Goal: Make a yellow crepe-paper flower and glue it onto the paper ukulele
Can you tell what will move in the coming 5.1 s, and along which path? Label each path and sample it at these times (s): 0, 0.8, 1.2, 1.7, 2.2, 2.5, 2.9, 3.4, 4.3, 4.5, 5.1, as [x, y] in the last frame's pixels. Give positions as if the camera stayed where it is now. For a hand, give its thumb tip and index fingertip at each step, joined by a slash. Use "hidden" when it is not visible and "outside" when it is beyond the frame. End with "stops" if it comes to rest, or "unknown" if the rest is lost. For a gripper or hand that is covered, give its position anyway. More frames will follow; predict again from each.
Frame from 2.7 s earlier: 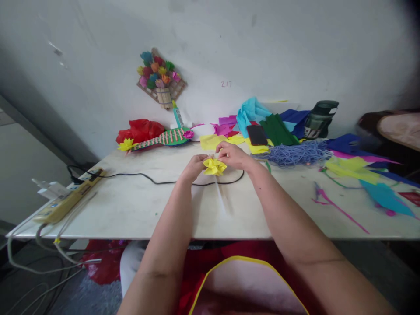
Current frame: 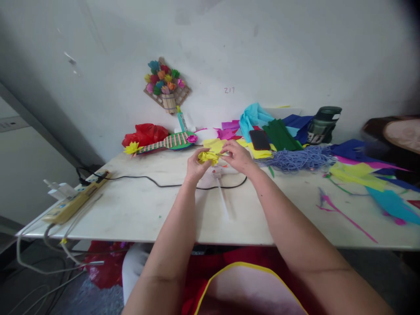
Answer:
yellow crepe-paper flower: [208, 158] [204, 157] [201, 156] [200, 156] [199, 155] [199, 155] [199, 154] [200, 155] stops
white hot glue gun: [220, 172] [220, 172] [220, 172] [220, 172] [220, 172] [221, 171] [235, 144] [230, 148] [228, 151] stops
thin wooden stick: [224, 155] [225, 154] [226, 151] [242, 163] [257, 174] [267, 182] stops
left hand: [210, 161]/[209, 151] [207, 160]/[205, 150] [204, 158]/[200, 149] [202, 157]/[198, 148] [200, 156]/[196, 147] [199, 156]/[195, 147] [200, 156]/[196, 147] [202, 157]/[199, 148] stops
right hand: [222, 157]/[220, 154] [226, 155]/[225, 155] [233, 154]/[233, 154] [241, 160]/[242, 161] [233, 169]/[226, 162] [227, 173]/[224, 167] [232, 153]/[231, 151] [227, 157]/[227, 153] [227, 160]/[228, 158] stops

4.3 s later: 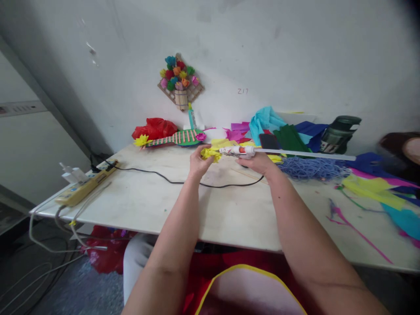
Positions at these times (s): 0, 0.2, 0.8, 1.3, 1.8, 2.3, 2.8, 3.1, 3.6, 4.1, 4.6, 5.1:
white hot glue gun: [241, 151] [240, 152] [238, 152] [238, 152] [247, 147] [229, 162] [220, 174] stops
thin wooden stick: [275, 187] [275, 187] [275, 187] [275, 187] [275, 187] [275, 187] [275, 187] [268, 179] [256, 168] [246, 159] [242, 153] [236, 154]
left hand: [212, 158]/[211, 147] [213, 158]/[212, 147] [213, 157]/[211, 147] [213, 157]/[211, 147] [210, 156]/[207, 147] [207, 151]/[202, 144] [210, 154]/[207, 146] [213, 157]/[211, 149] [214, 158]/[212, 150] [212, 158]/[209, 149] [213, 160]/[211, 152] [214, 161]/[213, 153]
right hand: [237, 160]/[238, 159] [236, 160]/[238, 158] [236, 159]/[240, 158] [236, 159]/[240, 159] [241, 154]/[242, 154] [231, 167]/[232, 160] [223, 175]/[222, 169] [248, 168]/[245, 168] [247, 174]/[246, 173] [252, 167]/[249, 167] [243, 153]/[241, 152] [240, 154]/[239, 154]

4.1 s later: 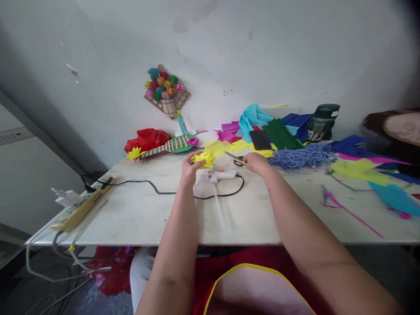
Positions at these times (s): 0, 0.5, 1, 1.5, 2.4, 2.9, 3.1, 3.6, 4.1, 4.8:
thin wooden stick: [239, 157] [233, 153] [227, 155] [225, 156] stops
left hand: [204, 162]/[201, 153] [207, 164]/[204, 155] [207, 165]/[206, 156] [209, 165]/[207, 157] [211, 166]/[209, 157] [211, 166]/[209, 155] [211, 166]/[209, 155] [212, 165]/[208, 152] [211, 165]/[207, 152] [209, 163]/[204, 151]
right hand: [246, 165]/[243, 166] [234, 153]/[233, 152] [232, 154]/[231, 154] stops

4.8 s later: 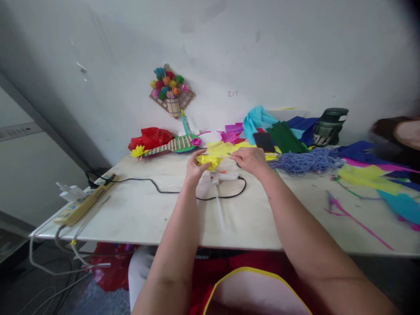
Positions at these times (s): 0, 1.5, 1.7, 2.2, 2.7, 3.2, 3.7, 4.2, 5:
yellow crepe-paper flower: [209, 161] [217, 161] [219, 163] [217, 165] [218, 155] [211, 156] [216, 159] [212, 162] [220, 175]
thin wooden stick: [225, 157] [229, 143] [229, 143] [229, 146] [234, 140] [227, 149] [229, 143] [258, 136] [226, 149]
left hand: [211, 164]/[206, 151] [215, 164]/[212, 152] [210, 160]/[213, 153] [208, 157]/[213, 156] [211, 161]/[209, 157] [205, 158]/[204, 155] [207, 160]/[206, 160] [205, 161]/[204, 161] [216, 167]/[214, 168]
right hand: [232, 156]/[232, 157] [228, 154]/[237, 159] [229, 154]/[238, 159] [228, 154]/[237, 159] [231, 151]/[233, 156] [226, 156]/[230, 162] [228, 151]/[240, 160] [256, 141]/[252, 147] [222, 161]/[227, 164]

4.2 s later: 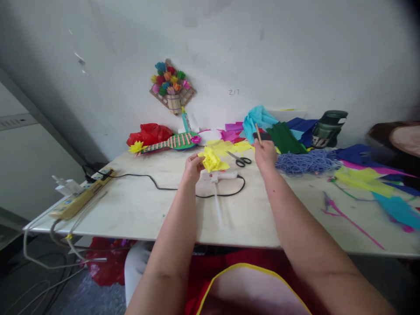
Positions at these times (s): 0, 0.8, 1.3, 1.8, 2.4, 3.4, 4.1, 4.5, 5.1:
yellow crepe-paper flower: [212, 160] [220, 173] [217, 170] [214, 169] [213, 170] [218, 174] stops
thin wooden stick: [259, 136] [227, 148] [226, 147] [228, 142] [222, 148] [222, 157] [217, 163] stops
left hand: [205, 158]/[203, 158] [216, 165]/[214, 165] [213, 161]/[208, 165] [211, 160]/[208, 164] [212, 161]/[209, 164] [218, 165]/[216, 167] [219, 167]/[219, 167] [218, 166]/[218, 168] [214, 160]/[215, 164]
right hand: [256, 140]/[252, 146] [222, 159]/[227, 162] [223, 157]/[227, 162] [226, 148]/[228, 157] [225, 149]/[227, 159] [222, 156]/[225, 161] [222, 163]/[217, 161] stops

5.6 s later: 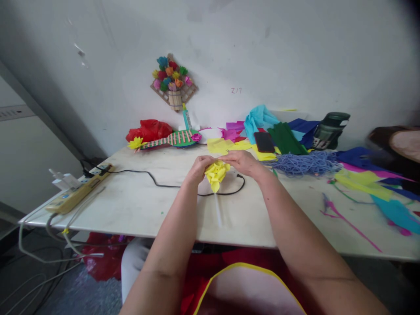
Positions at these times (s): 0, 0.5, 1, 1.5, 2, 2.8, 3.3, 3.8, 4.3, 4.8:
thin wooden stick: [219, 159] [218, 160] [220, 161] [220, 161] [221, 161] [220, 162] [222, 162] [223, 163] [224, 163] [229, 162]
right hand: [224, 160]/[217, 160] [225, 161]/[217, 160] [223, 160]/[221, 163] [223, 160]/[222, 164] [224, 161]/[221, 164] [223, 162]/[220, 164] [225, 163]/[221, 164] [227, 163]/[224, 165] [227, 165]/[223, 166] [225, 165]/[227, 170]

